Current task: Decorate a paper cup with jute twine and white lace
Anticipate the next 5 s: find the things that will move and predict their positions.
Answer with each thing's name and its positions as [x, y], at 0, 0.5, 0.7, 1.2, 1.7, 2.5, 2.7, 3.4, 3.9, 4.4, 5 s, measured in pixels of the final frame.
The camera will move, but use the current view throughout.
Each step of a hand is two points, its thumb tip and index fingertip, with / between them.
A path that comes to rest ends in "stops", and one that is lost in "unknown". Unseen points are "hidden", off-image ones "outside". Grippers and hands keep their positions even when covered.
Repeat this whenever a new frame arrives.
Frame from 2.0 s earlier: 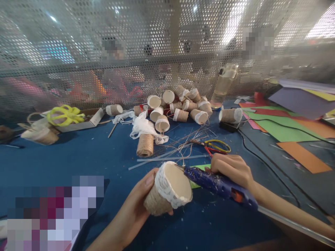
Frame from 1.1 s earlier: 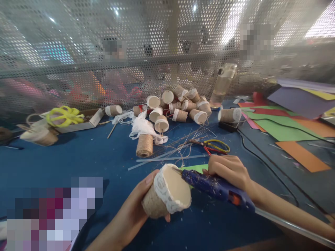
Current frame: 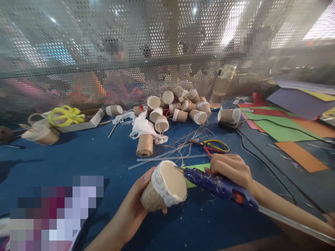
twine-wrapped paper cup with white lace: [164, 187] [165, 188] [168, 191] [169, 191] [170, 191] stops
left hand: [154, 173]/[165, 177] [153, 173]/[164, 176] [156, 175]/[165, 178] [158, 175]/[170, 177] [159, 174]/[174, 180] [159, 176]/[172, 179] [159, 177]/[173, 179] [158, 175]/[169, 179] [158, 175]/[169, 183] [158, 173]/[169, 180] [158, 174]/[165, 184]

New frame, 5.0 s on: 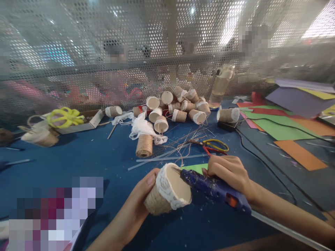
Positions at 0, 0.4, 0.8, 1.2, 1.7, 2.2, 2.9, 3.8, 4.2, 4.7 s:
left hand: [157, 175]/[164, 184] [156, 172]/[164, 179] [154, 171]/[165, 176] [155, 174]/[164, 174] [156, 174]/[162, 176] [156, 177]/[160, 179] [157, 178]/[162, 179] [157, 177]/[162, 179] [157, 175]/[163, 179] [158, 179]/[164, 174]

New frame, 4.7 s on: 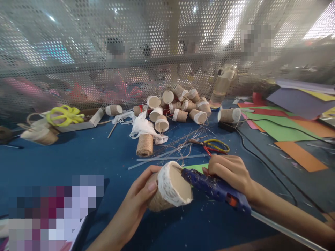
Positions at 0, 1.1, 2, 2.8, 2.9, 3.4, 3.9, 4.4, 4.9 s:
dark blue hot glue gun: [215, 189] [219, 182] [219, 183] [224, 187] [222, 187] [223, 184] [225, 182] [227, 183] [223, 185]
left hand: [160, 178]/[166, 173] [174, 198]/[161, 168] [168, 196]/[163, 170] [167, 196]/[168, 173] [167, 196]/[168, 172] [168, 197]/[163, 172] [171, 205]/[160, 170] [174, 213]/[162, 171] [177, 212]/[163, 171]
right hand: [206, 172]/[214, 180] [208, 167]/[220, 178] [209, 165]/[220, 178] [211, 169]/[223, 183] [210, 169]/[223, 181] [209, 166]/[224, 180] [217, 181]/[221, 179] [220, 186]/[220, 180] [214, 179]/[219, 181]

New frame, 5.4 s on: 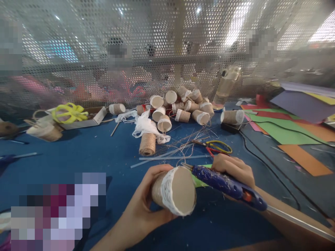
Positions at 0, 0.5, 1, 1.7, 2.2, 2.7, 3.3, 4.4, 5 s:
twine-wrapped paper cup with white lace: [174, 191] [175, 191] [176, 192] [174, 188] [171, 184] [170, 184] [169, 182] stops
dark blue hot glue gun: [228, 185] [228, 186] [225, 187] [227, 187] [223, 184] [222, 191] [223, 191] [221, 187] [221, 187]
left hand: [184, 215]/[169, 171] [184, 214]/[170, 172] [186, 215]/[173, 172] [185, 212]/[168, 169] [181, 206]/[164, 166] [182, 205]/[164, 165] [181, 203]/[163, 165] [178, 197]/[160, 164] [177, 196]/[161, 165]
right hand: [215, 182]/[218, 181] [215, 179]/[218, 181] [214, 177]/[218, 182] [215, 177]/[217, 181] [213, 172]/[218, 181] [210, 172]/[217, 182] [211, 171]/[220, 183] [212, 168]/[220, 181] [213, 168]/[221, 181]

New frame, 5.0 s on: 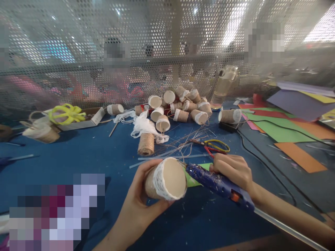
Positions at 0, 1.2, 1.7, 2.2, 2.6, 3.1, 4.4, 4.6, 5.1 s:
dark blue hot glue gun: [219, 185] [220, 185] [220, 185] [217, 184] [219, 186] [217, 186] [221, 181] [230, 178] [227, 179]
left hand: [175, 194]/[160, 164] [176, 196]/[159, 165] [177, 198]/[159, 165] [176, 197]/[159, 164] [176, 195]/[160, 164] [176, 196]/[160, 165] [176, 193]/[161, 161] [167, 193]/[167, 166] [169, 202]/[170, 170]
right hand: [211, 166]/[219, 179] [209, 167]/[219, 180] [209, 168]/[218, 180] [207, 167]/[218, 179] [207, 168]/[219, 180] [207, 168]/[216, 179] [209, 170]/[218, 178] [213, 170]/[222, 176] [212, 175]/[220, 176]

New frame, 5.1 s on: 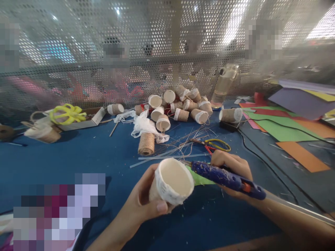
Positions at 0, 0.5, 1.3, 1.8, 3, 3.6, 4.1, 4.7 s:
twine-wrapped paper cup with white lace: [171, 185] [176, 190] [176, 191] [176, 190] [177, 194] [178, 198] [178, 200] [177, 201]
dark blue hot glue gun: [227, 178] [227, 180] [229, 182] [229, 183] [232, 184] [232, 185] [233, 186] [229, 184]
left hand: [169, 202]/[170, 170] [176, 216]/[173, 173] [177, 221]/[172, 173] [178, 219]/[173, 172] [176, 226]/[173, 174] [176, 231]/[175, 176] [173, 235]/[175, 177] [171, 237]/[176, 177]
right hand: [213, 175]/[220, 176] [214, 174]/[227, 178] [214, 178]/[228, 177] [214, 177]/[227, 178] [227, 185]/[227, 181] [231, 191]/[226, 181] stops

